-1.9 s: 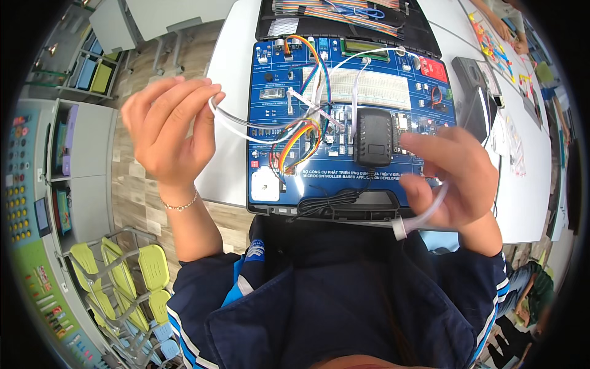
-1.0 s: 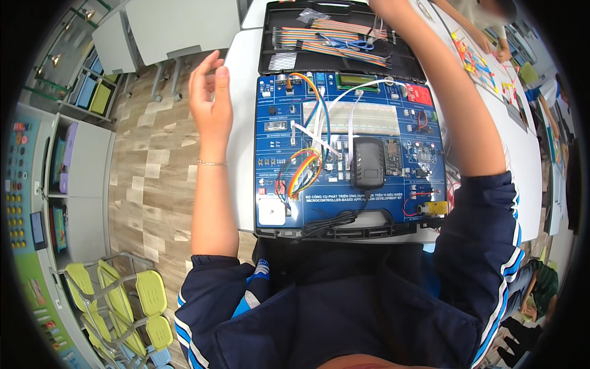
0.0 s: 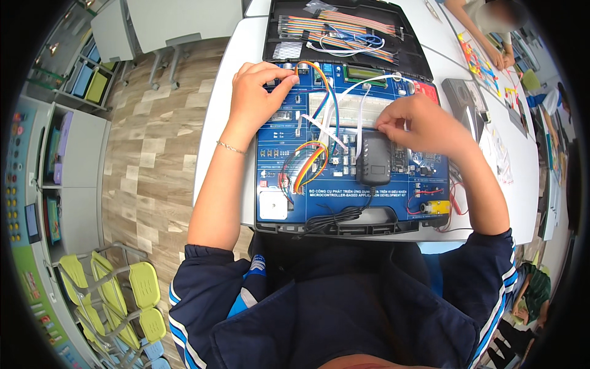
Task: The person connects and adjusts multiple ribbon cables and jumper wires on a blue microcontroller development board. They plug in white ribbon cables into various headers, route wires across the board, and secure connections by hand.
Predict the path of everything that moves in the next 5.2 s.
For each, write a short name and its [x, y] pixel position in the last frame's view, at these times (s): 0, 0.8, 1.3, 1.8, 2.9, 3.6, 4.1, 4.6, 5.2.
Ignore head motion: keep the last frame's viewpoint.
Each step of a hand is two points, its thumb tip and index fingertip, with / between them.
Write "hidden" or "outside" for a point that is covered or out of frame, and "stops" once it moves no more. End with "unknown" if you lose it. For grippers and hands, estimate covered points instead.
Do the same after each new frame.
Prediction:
orange and yellow jumper cable: [324, 77] [306, 60] [292, 56] hidden [351, 108] [407, 62] [376, 164] [359, 169] [356, 165]
blue jumper cable: [320, 105] [320, 105] [320, 105] [320, 105] [348, 67] [439, 67] [374, 135] [355, 141] [357, 133]
white and lilac ribbon cable: [324, 131] [324, 131] [324, 131] [324, 131] [324, 131] [324, 131] [322, 132] [316, 140] [321, 134]
left hand: [294, 81]/[289, 75] [283, 67]/[276, 65] [271, 62]/[257, 52] [296, 100]/[296, 91] [294, 102]/[289, 75] [293, 137]/[298, 129] [293, 134]/[298, 128] stops
right hand: [386, 130]/[382, 128] [372, 162]/[370, 154] [296, 77]/[286, 57] [415, 43]/[422, 84] [322, 92]/[331, 99] [419, 73]/[400, 42] [355, 154]/[348, 137] [344, 153]/[355, 150] [352, 152]/[355, 145]

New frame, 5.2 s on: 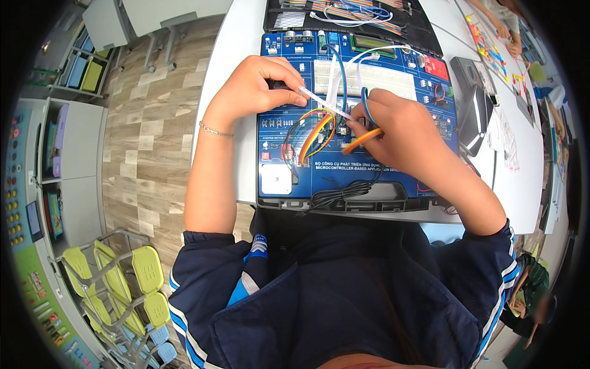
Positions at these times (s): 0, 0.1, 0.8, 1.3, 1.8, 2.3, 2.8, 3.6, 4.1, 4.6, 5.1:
orange and yellow jumper cable: [363, 138] [357, 135] [356, 136] [362, 141] [361, 135] [379, 132] [384, 52] [372, 38] [368, 34] stops
blue jumper cable: [365, 104] [362, 103] [361, 98] [366, 99] [368, 95] [389, 99] [379, 84] [361, 28] [353, 9] stops
white and lilac ribbon cable: [326, 104] [323, 109] [329, 93] [330, 93] [333, 85] [336, 61] [390, 60] [336, 9] outside stops
white ribbon cable with purple edge: [359, 72] [359, 72] [359, 72] [359, 72] [359, 72] [359, 72] [359, 72] [359, 72] [359, 72] [369, 88] [361, 89]
left hand: [294, 102]/[300, 96] [293, 102]/[299, 98] [298, 102]/[300, 95] [296, 92]/[298, 85] [304, 97]/[304, 91] [301, 96]/[299, 91] [296, 62]/[301, 66] [293, 65]/[296, 67] [285, 50]/[287, 55] [284, 44]/[261, 29] [287, 42]/[274, 29]
right hand: [359, 124]/[362, 117] [356, 125]/[364, 119] [357, 118]/[367, 117] [363, 119]/[368, 116] [361, 115]/[372, 115] [368, 118]/[373, 114] [411, 69]/[423, 91] outside [396, 36]/[396, 26] [378, 63]/[376, 52] [374, 60]/[374, 55]

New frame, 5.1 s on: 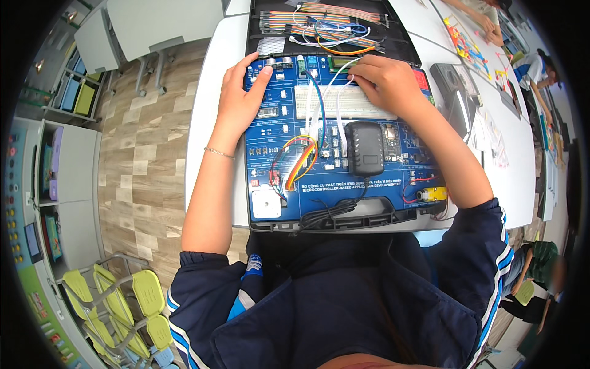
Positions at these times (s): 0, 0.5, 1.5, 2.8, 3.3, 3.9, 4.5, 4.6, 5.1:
white ribbon cable with purple edge: [338, 113] [346, 111] [336, 116] hidden [408, 95] [402, 100] [333, 151] [327, 161] [309, 161]
red, orange and yellow ribbon cable: [299, 163] [299, 163] [299, 163] [299, 163] [299, 163] [299, 163] [299, 163] [297, 167] [312, 170]
left hand: [268, 69]/[256, 55] [249, 68]/[254, 56] [251, 68]/[255, 57] [255, 71]/[257, 59] [255, 66]/[258, 53] stops
right hand: [353, 78]/[353, 73] [359, 79]/[354, 72] [352, 85]/[348, 80] [352, 170]/[347, 168] [352, 149]/[351, 150] [364, 149]/[364, 144] [326, 154]/[326, 138] [321, 154]/[317, 138] [324, 145]/[316, 140]

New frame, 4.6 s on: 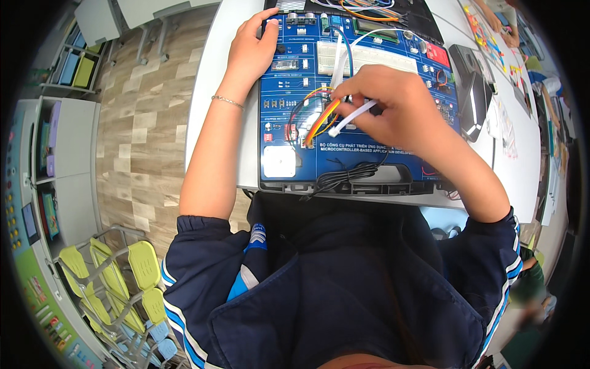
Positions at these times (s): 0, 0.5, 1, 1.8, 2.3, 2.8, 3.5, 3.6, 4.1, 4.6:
white ribbon cable with purple edge: [354, 114] [336, 112] [327, 152] outside hidden hidden hidden hidden hidden hidden
red, orange and yellow ribbon cable: [322, 118] [338, 123] [298, 169] outside stops
left hand: [274, 24]/[276, 12] [274, 23]/[277, 11] [275, 22]/[278, 12] [277, 24]/[279, 13] [274, 25]/[274, 13] [314, 105]/[317, 90] [311, 105]/[310, 98] [310, 105]/[308, 98] [312, 101]/[310, 95] [317, 105]/[315, 96]
right hand: [343, 111]/[341, 94] [347, 102]/[340, 95] [345, 151]/[344, 141] outside outside [405, 115]/[402, 93] [388, 151]/[390, 123] stops

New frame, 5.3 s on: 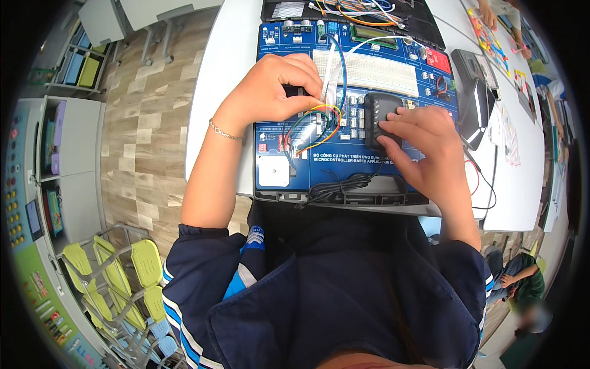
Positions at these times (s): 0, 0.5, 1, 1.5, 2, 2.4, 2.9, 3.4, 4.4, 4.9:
white flat cable: [328, 72] [318, 63] [326, 63] [334, 67] [329, 66] [373, 39] [385, 9] outside hidden hidden
blue and green jumper cable: [345, 71] [345, 71] [345, 71] [345, 71] [345, 71] [345, 71] [345, 71] [339, 67] [339, 105] [349, 51]
left hand: [315, 105]/[315, 100] [309, 96]/[310, 92] [307, 95]/[311, 67] [307, 95]/[319, 52] [304, 99]/[318, 52] [307, 102]/[319, 51] [304, 78]/[310, 48] [275, 36]/[275, 29] stops
right hand: [390, 141]/[389, 124] [390, 132]/[391, 117] [342, 40]/[343, 35] [341, 40]/[344, 37] [341, 37]/[342, 36] [395, 13]/[398, 9] outside [330, 47]/[329, 39] [363, 128]/[356, 113] [353, 120]/[344, 111]

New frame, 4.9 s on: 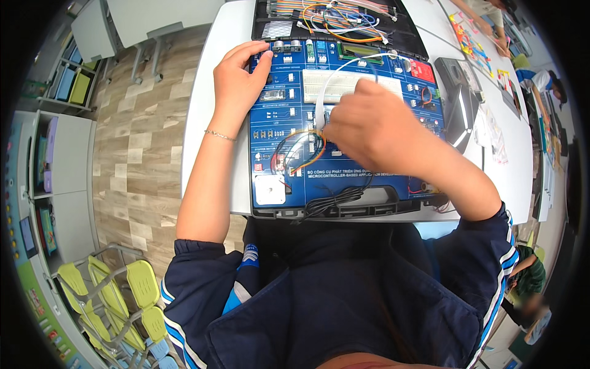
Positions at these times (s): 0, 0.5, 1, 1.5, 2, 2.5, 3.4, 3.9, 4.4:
blue and green jumper cable: [337, 74] [340, 39] [342, 14] stops
left hand: [268, 55]/[266, 46] [268, 55]/[265, 47] [268, 56]/[265, 47] [259, 59]/[256, 48] [253, 57]/[250, 47] [255, 60]/[254, 49] [263, 61]/[260, 47] stops
right hand: [344, 136]/[335, 128] outside [353, 11]/[348, 16] [491, 69]/[486, 59] [483, 178]/[482, 179] [470, 241]/[464, 233] [401, 263]/[402, 259] [420, 262]/[421, 256] [466, 254]/[457, 243]

